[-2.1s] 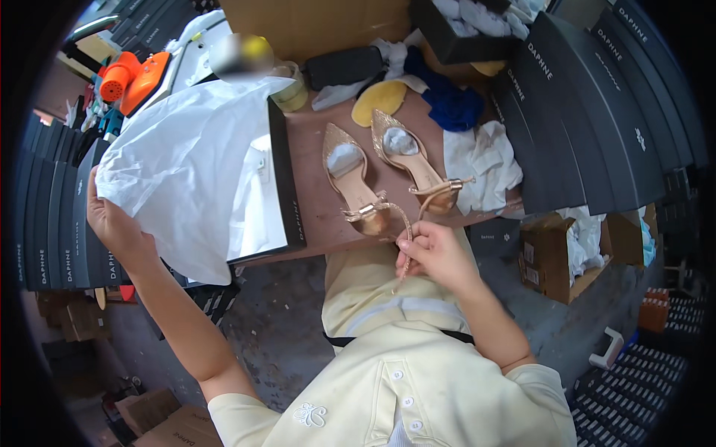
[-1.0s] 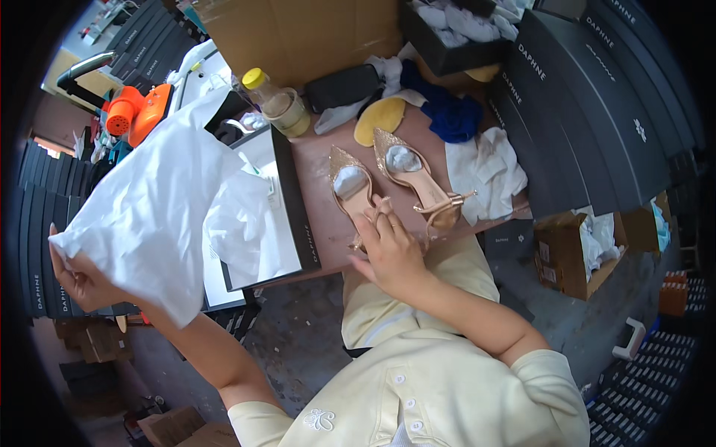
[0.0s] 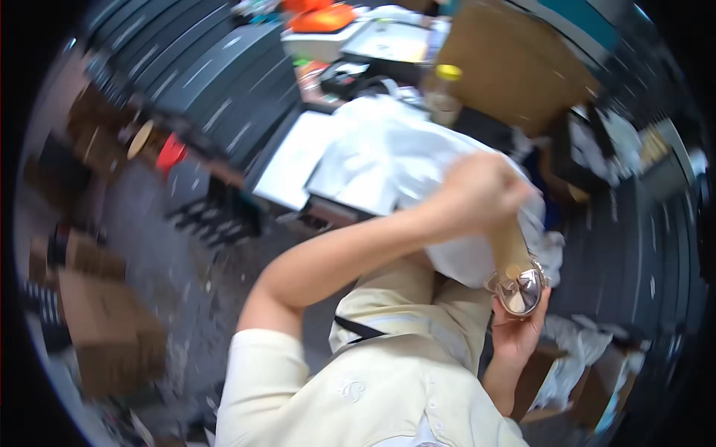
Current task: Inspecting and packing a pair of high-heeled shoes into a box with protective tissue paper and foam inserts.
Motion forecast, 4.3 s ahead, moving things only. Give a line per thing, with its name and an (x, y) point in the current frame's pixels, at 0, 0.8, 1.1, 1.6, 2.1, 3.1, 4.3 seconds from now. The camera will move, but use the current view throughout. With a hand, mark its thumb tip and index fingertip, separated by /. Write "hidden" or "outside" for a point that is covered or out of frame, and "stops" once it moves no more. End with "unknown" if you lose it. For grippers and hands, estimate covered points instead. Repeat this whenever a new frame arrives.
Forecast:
gold glitter high-heeled shoe: (514, 268) (504, 185) (495, 195) (498, 211) (449, 129) (262, 116) (341, 61)
white tissue shoe bag: (459, 201) (511, 160) (481, 173) (498, 187) (450, 113) (253, 109) (338, 54)
left hand: (528, 192)/(506, 201) (452, 257)/(457, 231) (452, 203)/(462, 179) (479, 285)/(505, 261) (435, 202)/(442, 189) (249, 151)/(256, 134) (305, 138)/(327, 126)
right hand: (547, 292)/(530, 272) (448, 229)/(461, 208) (442, 233)/(443, 212) (454, 248)/(455, 229) (447, 234)/(455, 210) (365, 135)/(362, 111) (383, 147)/(360, 150)

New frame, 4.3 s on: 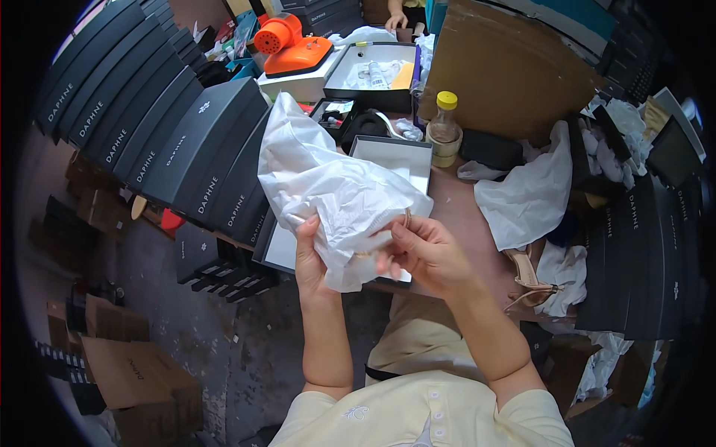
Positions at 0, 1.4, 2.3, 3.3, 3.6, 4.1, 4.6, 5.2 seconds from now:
gold glitter high-heeled shoe: (341, 207) (360, 187) (362, 225) (376, 226) stops
gold glitter high-heeled shoe: (526, 275) (526, 275) (526, 275) (526, 275) (523, 269) (518, 261) (514, 253) (521, 253)
white tissue shoe bag: (333, 196) (366, 171) (364, 216) (374, 220) stops
white tissue shoe bag: (526, 196) (526, 196) (526, 196) (524, 203) (508, 182) (503, 260) (470, 264) (487, 214)
left hand: (308, 218)/(329, 195) (355, 253)/(332, 217) (394, 286)/(383, 275) (435, 261)/(433, 260) (485, 121)/(488, 132) (461, 270)/(463, 234) (457, 257)/(473, 240) (420, 107)/(426, 94)
right hand: (399, 227)/(373, 234) (335, 223)/(348, 202) (397, 200)/(399, 167) (560, 143)/(563, 145) (512, 239)/(523, 232) (568, 292)/(570, 274) (503, 336)/(500, 331) (513, 297)/(521, 279)

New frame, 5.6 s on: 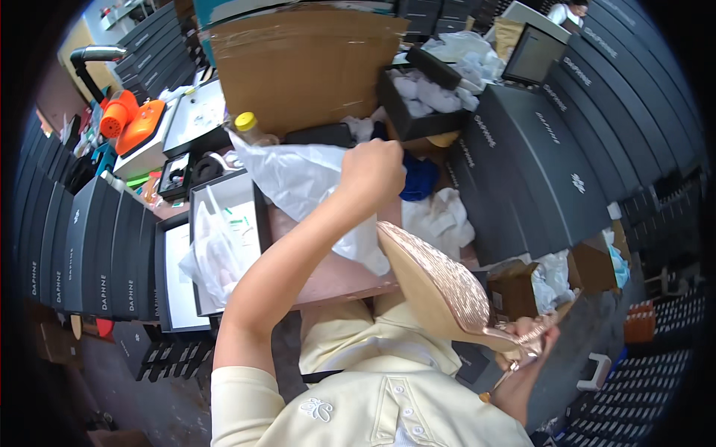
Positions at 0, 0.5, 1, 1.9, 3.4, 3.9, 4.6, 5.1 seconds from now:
gold glitter high-heeled shoe: (459, 296) (420, 282) (386, 262) (354, 251) (248, 241) (240, 236) hidden hidden
white tissue shoe bag: (313, 190) (312, 208) (360, 241) (356, 250) (248, 241) (229, 235) (229, 235) hidden
dark gray shoebox base: (229, 242) (229, 242) (229, 242) (229, 242) (229, 242) (233, 243) (216, 263) (254, 252)
gray DAPHNE shoebox lid: (179, 274) (179, 274) (179, 274) (179, 274) (179, 274) (177, 276) (285, 208) (251, 240)
left hand: (393, 172)/(388, 164) (368, 251)/(374, 230) (382, 257)/(390, 226) (380, 243)/(347, 235) (235, 249)/(223, 226) (222, 330)/(213, 325) (207, 329)/(205, 299) (203, 275)/(216, 263)
right hand: (552, 321)/(521, 328) (489, 300)/(467, 289) (378, 308)/(371, 283) (375, 268)/(348, 196) (224, 207)/(230, 185) (256, 314)/(243, 284) (333, 215)/(314, 217) (270, 225)/(290, 222)

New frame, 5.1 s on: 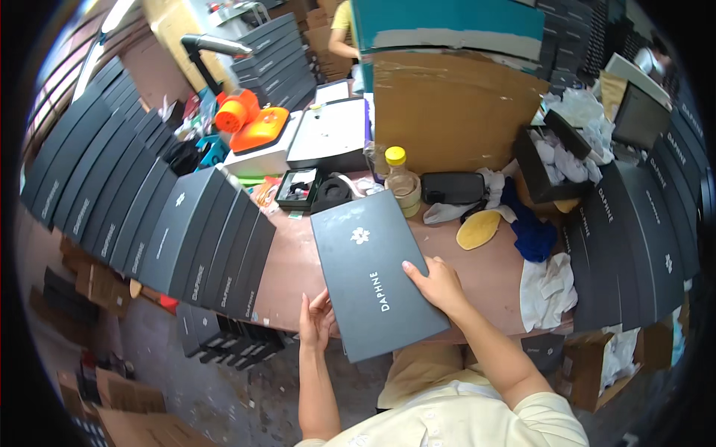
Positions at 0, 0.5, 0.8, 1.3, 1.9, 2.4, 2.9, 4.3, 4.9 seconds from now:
dark gray shoebox base: (378, 285) (371, 288) (471, 274) (647, 235) stops
gray DAPHNE shoebox lid: (377, 274) (378, 280) (493, 264) (673, 221) stops
dark gray shoebox base: (201, 240) (201, 240) (201, 240) (201, 240) (201, 251) (351, 303) (417, 313) stops
gray DAPHNE shoebox lid: (173, 223) (173, 223) (173, 223) (173, 223) (176, 239) (300, 287) (417, 306) stops
dark blue cloth: (531, 232) (531, 232) (531, 232) (531, 232) (531, 232) (531, 232) (528, 230) (488, 271) (536, 223)
left hand: (317, 296)/(331, 286) (334, 291)/(355, 288) (390, 318)/(420, 285) (640, 283)/(634, 236) (206, 287)/(187, 301) (340, 365)/(324, 365) (426, 393)/(425, 391) (375, 373)/(374, 354) (357, 326)/(367, 334)
right hand: (404, 264)/(418, 263) (398, 270)/(411, 255) (573, 357)/(582, 270) unknown

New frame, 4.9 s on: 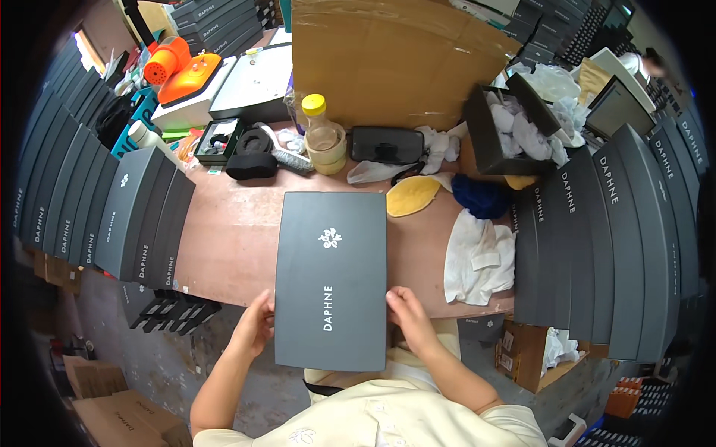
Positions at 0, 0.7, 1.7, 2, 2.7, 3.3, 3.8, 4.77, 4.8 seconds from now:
dark gray shoebox base: (332, 285) (339, 279) (351, 272) (316, 260) (343, 269) (274, 218) (283, 285) stops
gray DAPHNE shoebox lid: (332, 279) (335, 271) (349, 266) (314, 248) (202, 288) stops
gold glitter high-heeled shoe: hidden hidden hidden hidden (353, 287) (416, 177) (311, 226) (452, 274) (453, 278)
white tissue shoe bag: hidden hidden hidden hidden (351, 281) (366, 201) (263, 234) (317, 208) (297, 211)
white foam strip: hidden hidden hidden hidden (319, 257) (226, 210) (242, 153) (369, 167) (369, 167)
left hand: (269, 298)/(281, 306) (295, 363)/(292, 324) (289, 325)/(288, 289) (271, 338)/(257, 273) (298, 305)/(286, 257) (278, 299)/(214, 265) (231, 262)/(229, 230) (183, 150)/(213, 145) (165, 151)/(193, 150)
right hand: (387, 295)/(385, 292) (385, 288)/(392, 261) (420, 248)/(425, 232) (383, 271)/(380, 234) (341, 239)/(348, 209) (358, 206)/(375, 183) (370, 251)/(392, 227) (451, 293)/(472, 252) (467, 291)/(487, 251)

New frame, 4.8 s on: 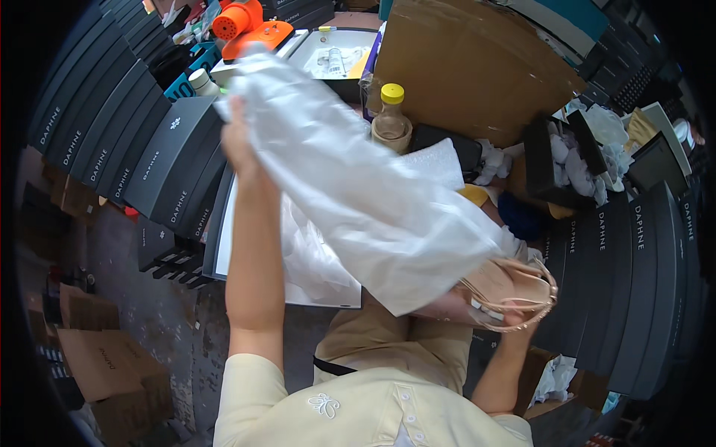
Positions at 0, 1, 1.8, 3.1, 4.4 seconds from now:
gold glitter high-heeled shoe: (492, 285) (464, 253) stops
gold glitter high-heeled shoe: (315, 257) (297, 222) (358, 241) (343, 274) (428, 264)
white tissue shoe bag: (358, 190) (208, 138) (278, 210) stops
white tissue shoe bag: (315, 257) (299, 223) (354, 240) (389, 303) (299, 215)
white foam strip: (434, 165) (232, 153) (352, 188) stops
left hand: (237, 100)/(265, 106) (213, 147)/(209, 111) (300, 212)/(341, 200) (278, 249)/(308, 225) (304, 245)/(302, 245)
right hand: (498, 301)/(523, 268) (310, 252)/(318, 246) (395, 313)/(407, 274) (458, 344)/(490, 329) (416, 321)/(453, 288)

